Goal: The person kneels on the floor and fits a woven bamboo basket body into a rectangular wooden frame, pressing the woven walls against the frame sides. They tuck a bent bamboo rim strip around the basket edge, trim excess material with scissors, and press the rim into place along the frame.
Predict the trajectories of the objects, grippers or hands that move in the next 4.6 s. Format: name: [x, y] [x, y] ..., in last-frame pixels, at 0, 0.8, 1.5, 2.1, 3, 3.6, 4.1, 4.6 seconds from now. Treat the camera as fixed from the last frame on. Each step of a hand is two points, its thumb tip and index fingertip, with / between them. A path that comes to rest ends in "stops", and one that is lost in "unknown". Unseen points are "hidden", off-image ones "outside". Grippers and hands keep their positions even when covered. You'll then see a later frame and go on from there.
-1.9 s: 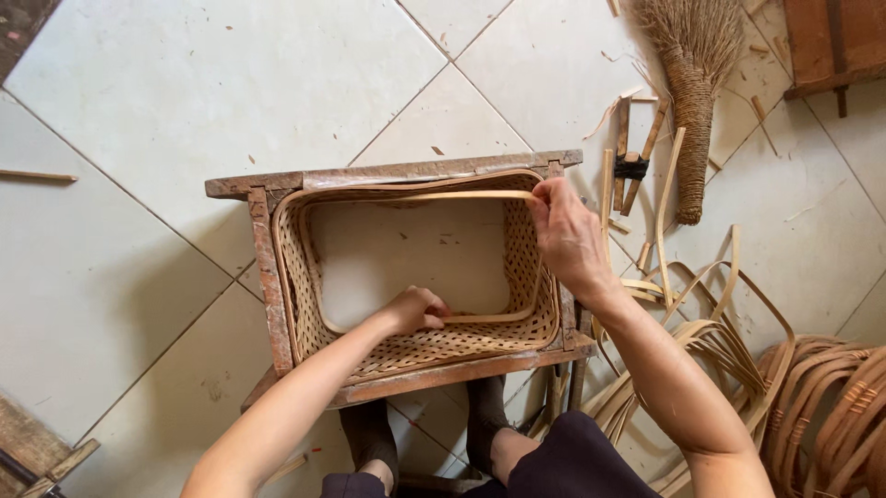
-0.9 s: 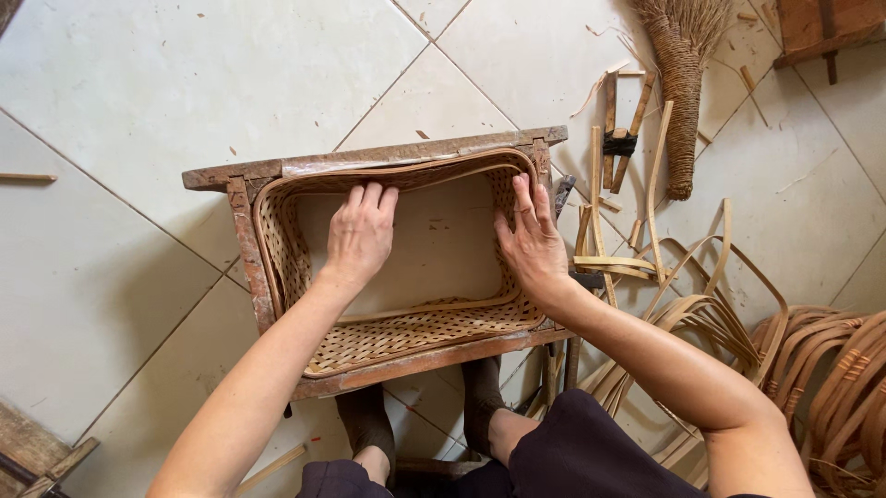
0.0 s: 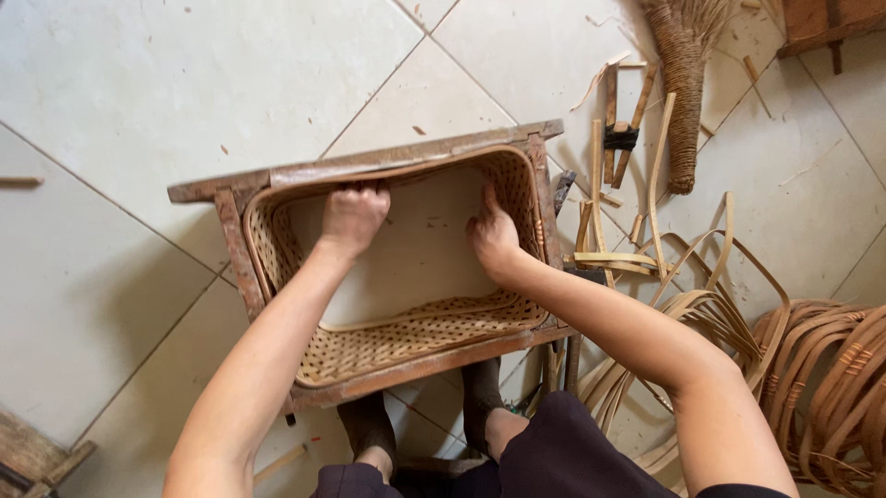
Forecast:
bent bamboo rim strip: [422, 310] [386, 309] [388, 315] [410, 314] [419, 298] stops
knife with wooden handle and dark blade: [548, 371] [548, 371] [548, 371] [548, 371] [548, 371] [553, 378] [596, 335] [587, 313]
left hand: [373, 192]/[370, 206] [337, 322]/[332, 310] [337, 319]/[325, 327] [378, 334]/[411, 316] [389, 385]/[414, 340] [416, 328]/[420, 314] [423, 317]/[430, 305] [427, 314]/[431, 305]
right hand: [484, 253]/[471, 227] [424, 307]/[416, 293] [428, 304]/[416, 299] [444, 309]/[418, 313] [588, 306]/[591, 294] [540, 359]/[549, 330] [493, 322]/[477, 286] [481, 320]/[470, 294]

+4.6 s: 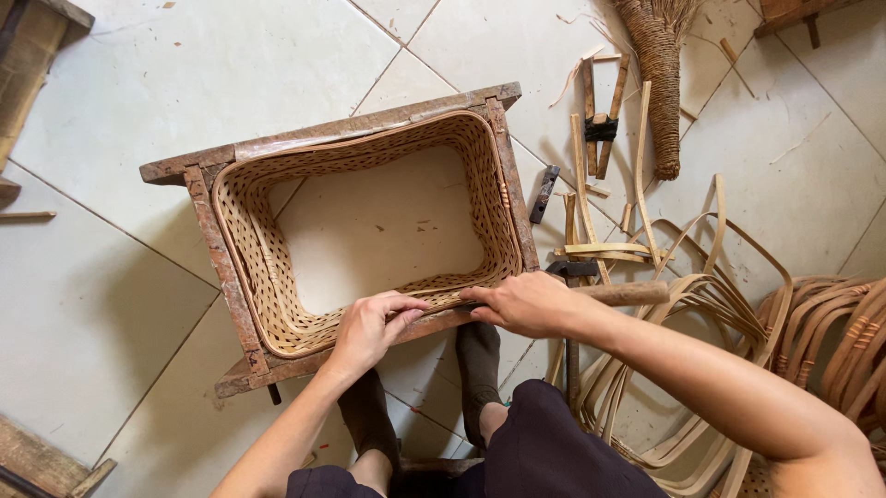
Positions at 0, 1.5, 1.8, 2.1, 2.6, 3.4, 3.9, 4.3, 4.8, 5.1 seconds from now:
knife with wooden handle and dark blade: [570, 297] [472, 305] [458, 326] [460, 344] [576, 315] [588, 296] [591, 337] [550, 373] [581, 361] [503, 340]
left hand: [420, 313]/[425, 305] [309, 361]/[308, 326] [309, 358]/[308, 325] [309, 367]/[307, 329] [474, 305]/[481, 278] [475, 302]/[480, 290] [439, 312]/[439, 290] [391, 350]/[389, 321] [370, 357]/[362, 326] [373, 350]/[369, 317]
right hand: [474, 316]/[463, 292] [392, 324]/[372, 302] [395, 332]/[371, 300] [399, 348]/[374, 308] [534, 232]/[540, 240] [534, 237]/[538, 252] [573, 272]/[554, 275] [551, 328]/[539, 332] [563, 325]/[555, 315] [431, 339]/[412, 303]

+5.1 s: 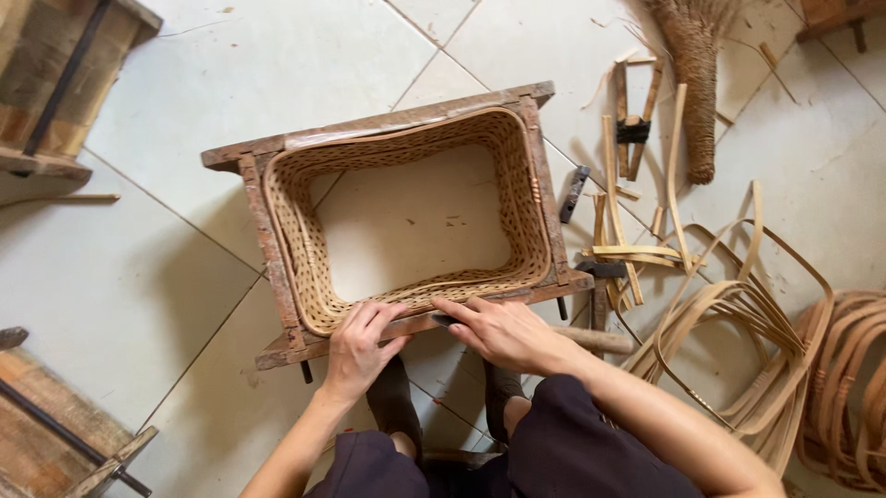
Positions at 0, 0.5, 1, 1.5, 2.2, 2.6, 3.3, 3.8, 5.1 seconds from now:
knife with wooden handle and dark blade: [533, 332] [526, 296] [509, 321] [515, 302] [583, 267] [566, 375] [538, 360] stops
left hand: [403, 339]/[402, 306] [410, 334]/[406, 300] [407, 331]/[404, 295] [409, 330]/[403, 297] [403, 341]/[393, 295] [406, 339]/[410, 324] [395, 349]/[405, 337] [368, 339]/[378, 327] [428, 306]/[423, 294]
right hand: [461, 330]/[443, 296] [437, 315]/[430, 295] [441, 324]/[420, 289] [433, 319]/[419, 293] [599, 239]/[583, 219] [584, 333]/[579, 340] [656, 297]/[651, 289] [561, 438]/[557, 435] [583, 453]/[592, 438]

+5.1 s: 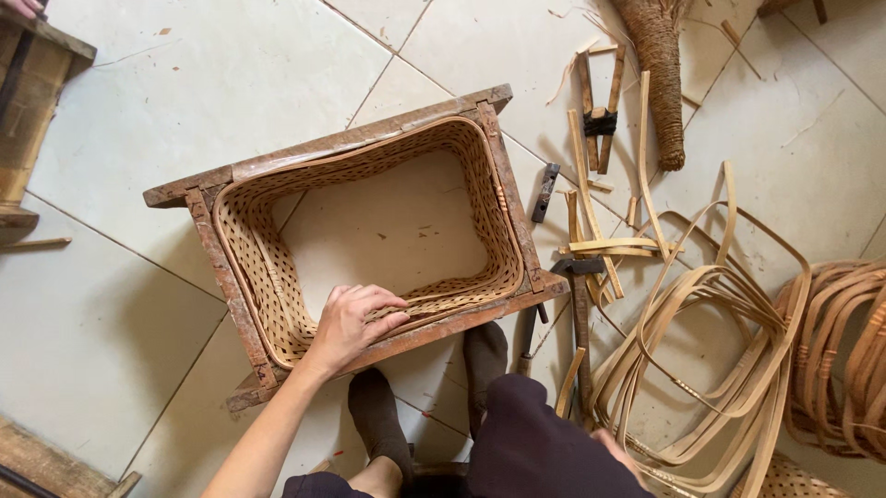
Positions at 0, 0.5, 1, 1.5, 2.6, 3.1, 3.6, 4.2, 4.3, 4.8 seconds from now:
green-handled scissors: hidden [503, 303] [493, 305] [488, 301] [472, 304] [463, 305] [453, 308] [446, 311] [445, 309] [434, 310]
left hand: [404, 318]/[399, 305] [405, 315]/[399, 306] [403, 316]/[397, 309] [403, 318]/[399, 318] [407, 320]/[403, 319] [383, 337]/[387, 325] [383, 334]/[386, 322] [353, 351]/[357, 337] [355, 350]/[358, 337] [349, 344]/[353, 335]
right hand: [577, 443]/[586, 427] [509, 322]/[513, 281] [499, 327]/[505, 289] [493, 324]/[493, 287] [482, 331]/[487, 287] [474, 328]/[476, 290] [463, 330]/[461, 290] [451, 332]/[452, 296] [448, 331]/[449, 295] [438, 339]/[441, 296]

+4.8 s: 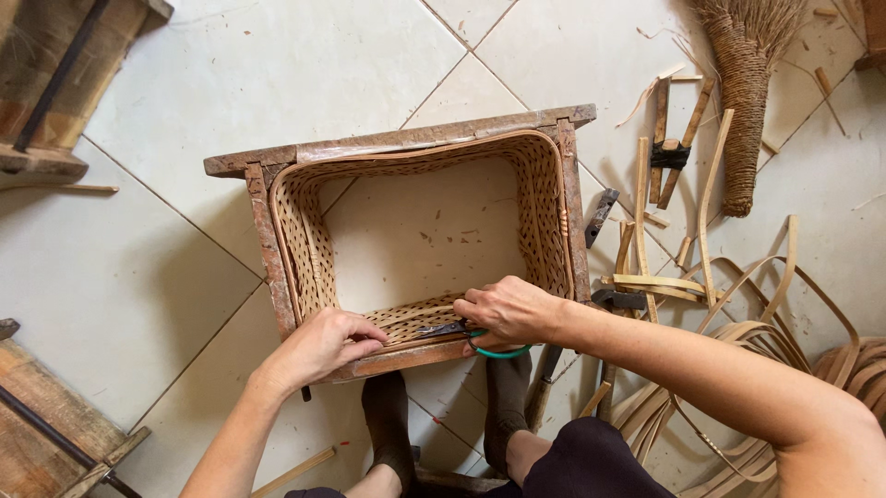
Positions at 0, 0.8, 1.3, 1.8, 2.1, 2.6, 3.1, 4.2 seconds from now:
green-handled scissors: [471, 328] [455, 330] [441, 329] [430, 325] [442, 316] [449, 323] [449, 326] [411, 330]
left hand: [378, 347]/[383, 338] [368, 347]/[371, 338] [367, 339]/[368, 332] [366, 336]/[368, 330] stops
right hand: [467, 356]/[477, 312] [447, 358]/[464, 315] [438, 357]/[456, 313] [427, 353]/[443, 309] [441, 346]/[453, 298] [449, 348]/[456, 303] [446, 352]/[455, 308] [416, 358]/[427, 310]

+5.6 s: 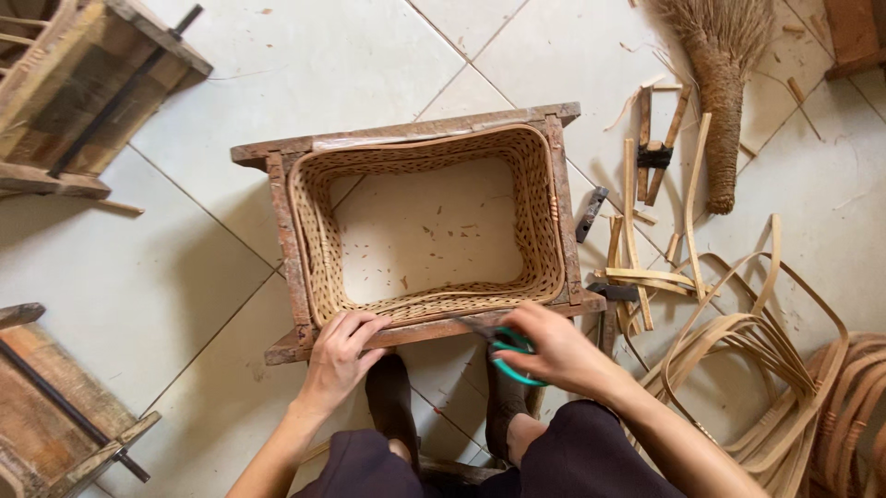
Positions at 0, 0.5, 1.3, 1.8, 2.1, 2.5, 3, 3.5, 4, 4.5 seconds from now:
knife with wooden handle and dark blade: [537, 391] [537, 391] [537, 391] [537, 391] [537, 391] [537, 391] [553, 369] [617, 365] [557, 321] [537, 341]
green-handled scissors: [498, 340] [443, 327] [446, 326] [478, 340] [634, 293] [602, 313] [613, 290] stops
left hand: [379, 354]/[385, 320] [396, 342]/[404, 309] [394, 344]/[404, 310] [395, 346]/[403, 312] [420, 329]/[421, 312] [432, 347]/[427, 315] [425, 353]/[430, 318] [426, 347]/[430, 312] stops
right hand: [507, 356]/[512, 330] [462, 334]/[483, 317] [465, 331]/[485, 314] [484, 344]/[494, 323] [617, 291]/[627, 289] [589, 324]/[610, 312] [547, 351]/[563, 347] [597, 340]/[585, 316] [461, 330]/[453, 309] [467, 337]/[455, 304]

